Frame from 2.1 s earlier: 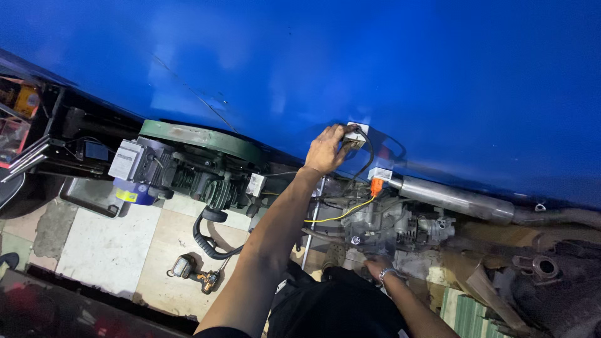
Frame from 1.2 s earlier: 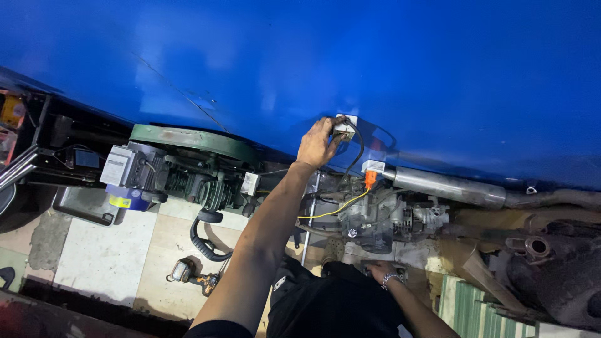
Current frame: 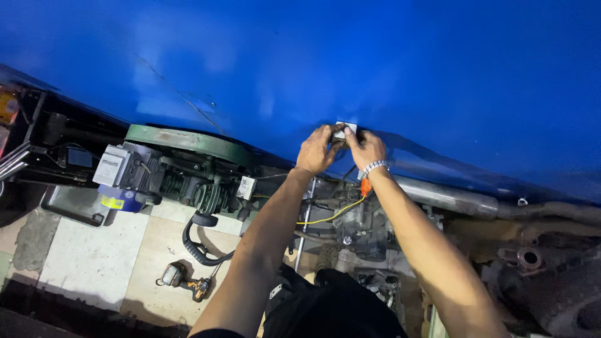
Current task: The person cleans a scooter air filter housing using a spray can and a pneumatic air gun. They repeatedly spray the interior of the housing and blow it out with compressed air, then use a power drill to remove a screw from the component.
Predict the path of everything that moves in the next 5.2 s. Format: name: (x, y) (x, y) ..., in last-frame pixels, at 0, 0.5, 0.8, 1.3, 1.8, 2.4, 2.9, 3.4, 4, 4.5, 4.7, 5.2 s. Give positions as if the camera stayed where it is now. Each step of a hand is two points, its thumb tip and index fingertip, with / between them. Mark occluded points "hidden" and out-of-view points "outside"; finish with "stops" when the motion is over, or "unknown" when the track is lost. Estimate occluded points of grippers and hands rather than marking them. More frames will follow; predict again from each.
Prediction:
left hand: (342, 145)/(340, 126) (338, 143)/(331, 130) (339, 141)/(332, 130) (327, 177)/(321, 169) (340, 127)/(338, 131) (342, 129)/(337, 131) (342, 129)/(337, 130) (343, 129)/(339, 130) (342, 129)/(337, 130) (344, 128)/(339, 130) (345, 127)/(339, 127) (267, 253)/(268, 253)
right hand: (346, 131)/(354, 136) (343, 137)/(354, 135) (344, 140)/(357, 134) (347, 141)/(359, 133) (344, 142)/(360, 143) (350, 143)/(360, 137) (352, 144)/(361, 138) (352, 143)/(363, 140) (350, 143)/(360, 138) (350, 143)/(362, 140) (349, 141)/(364, 139) (293, 200)/(316, 176)

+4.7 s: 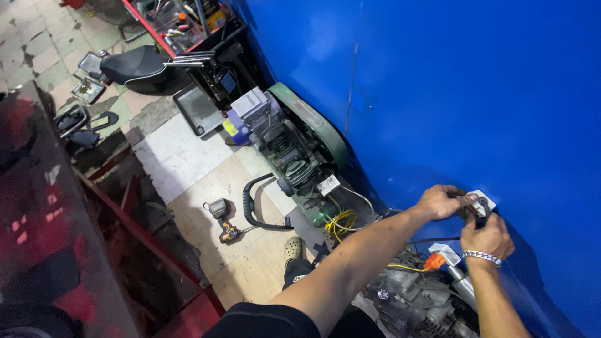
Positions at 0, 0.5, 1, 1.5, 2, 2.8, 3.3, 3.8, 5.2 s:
grey air filter housing with intake hose: (85, 138) (85, 138) (85, 138) (85, 138) (85, 138) (85, 138) (85, 138) (78, 147) outside
left hand: (475, 198)/(461, 193) (321, 249)/(319, 250) (185, 230)/(189, 231) (130, 167)/(137, 169) (54, 86)/(62, 91) (31, 60)/(38, 63) (77, 120)/(85, 126) (69, 140)/(86, 154) unknown
right hand: (468, 213)/(483, 220) (383, 225)/(423, 220) (193, 195)/(196, 189) (147, 149)/(150, 147) (69, 58)/(75, 58) (17, 51)/(20, 54) (65, 87)/(71, 89) (63, 86)/(69, 90) outside

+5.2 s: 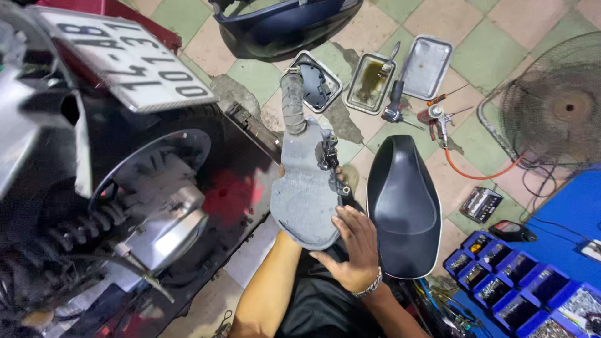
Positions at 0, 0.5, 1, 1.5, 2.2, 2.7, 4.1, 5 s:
grey air filter housing with intake hose: (306, 178) (305, 214) (328, 156) (340, 122) (321, 127) (308, 130) (296, 170) (293, 170)
red spray can: (429, 115) (429, 115) (429, 115) (429, 115) (427, 113) (399, 57) (326, 152) (320, 152)
right hand: (313, 254)/(335, 217) (316, 290)/(337, 257) (354, 250)/(374, 220) (423, 150)/(433, 149) (424, 121)/(440, 115) (414, 64)/(429, 46) (323, 162)/(313, 150) (318, 161)/(308, 150)

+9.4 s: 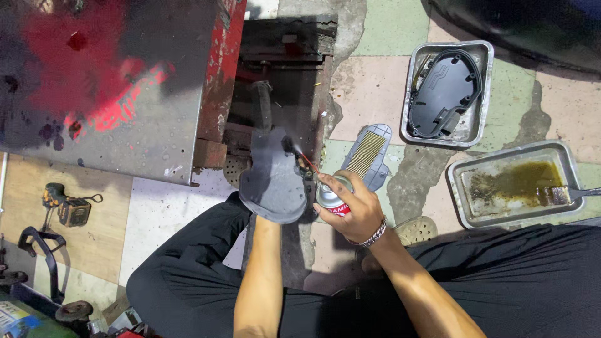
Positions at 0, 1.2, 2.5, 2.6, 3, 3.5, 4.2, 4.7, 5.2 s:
grey air filter housing with intake hose: (274, 174) (283, 164) (278, 173) (279, 173) (283, 176) (319, 178) (554, 143) (504, 158) (351, 147)
red spray can: (336, 200) (352, 209) (345, 218) (343, 219) (369, 185) (409, 193) stops
left hand: (278, 158)/(287, 152) (311, 175)/(273, 136) (280, 186)/(285, 176) (280, 187)/(285, 176) (289, 200)/(285, 174) (327, 182)/(296, 165) (595, 112)/(556, 114) (505, 124)/(512, 135) (360, 160)/(330, 119)
right hand: (316, 206)/(321, 174) (335, 193)/(348, 162) (322, 206)/(330, 173) (320, 207)/(329, 174) (355, 182)/(383, 152) (396, 197)/(423, 180) (534, 334)/outside (515, 337)/outside outside

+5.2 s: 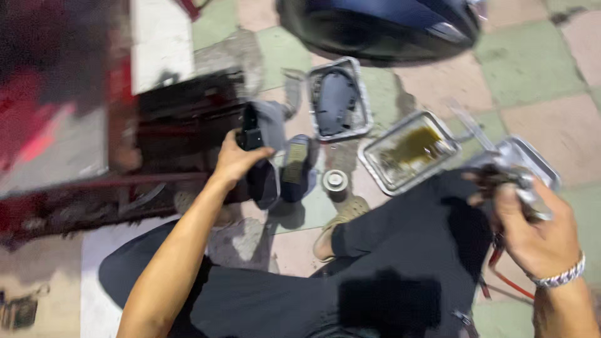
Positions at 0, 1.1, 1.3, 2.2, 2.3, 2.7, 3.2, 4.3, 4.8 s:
grey air filter housing with intake hose: (263, 146) (348, 111) (373, 117) (360, 58) (305, 73) (199, 163) (215, 189) (230, 176) (226, 173)
metal air gun with orange hose: (512, 186) (545, 334) outside (410, 130) (264, 170) (345, 114) (311, 171) (302, 182) (297, 179)
left hand: (270, 152)/(241, 129) (334, 149)/(320, 86) (361, 153)/(348, 92) (327, 127)/(293, 79) (312, 130)/(275, 82) (217, 191)/(160, 147) (215, 218)/(184, 182) (205, 195)/(239, 178) (236, 188)/(238, 180)
right hand: (492, 186)/(482, 181) (535, 324)/(552, 316) outside (363, 154)/outside (228, 239)/(241, 136) (305, 87)/(317, 88) (302, 148)/(291, 156) (296, 175)/(290, 173) (289, 179)/(282, 177)

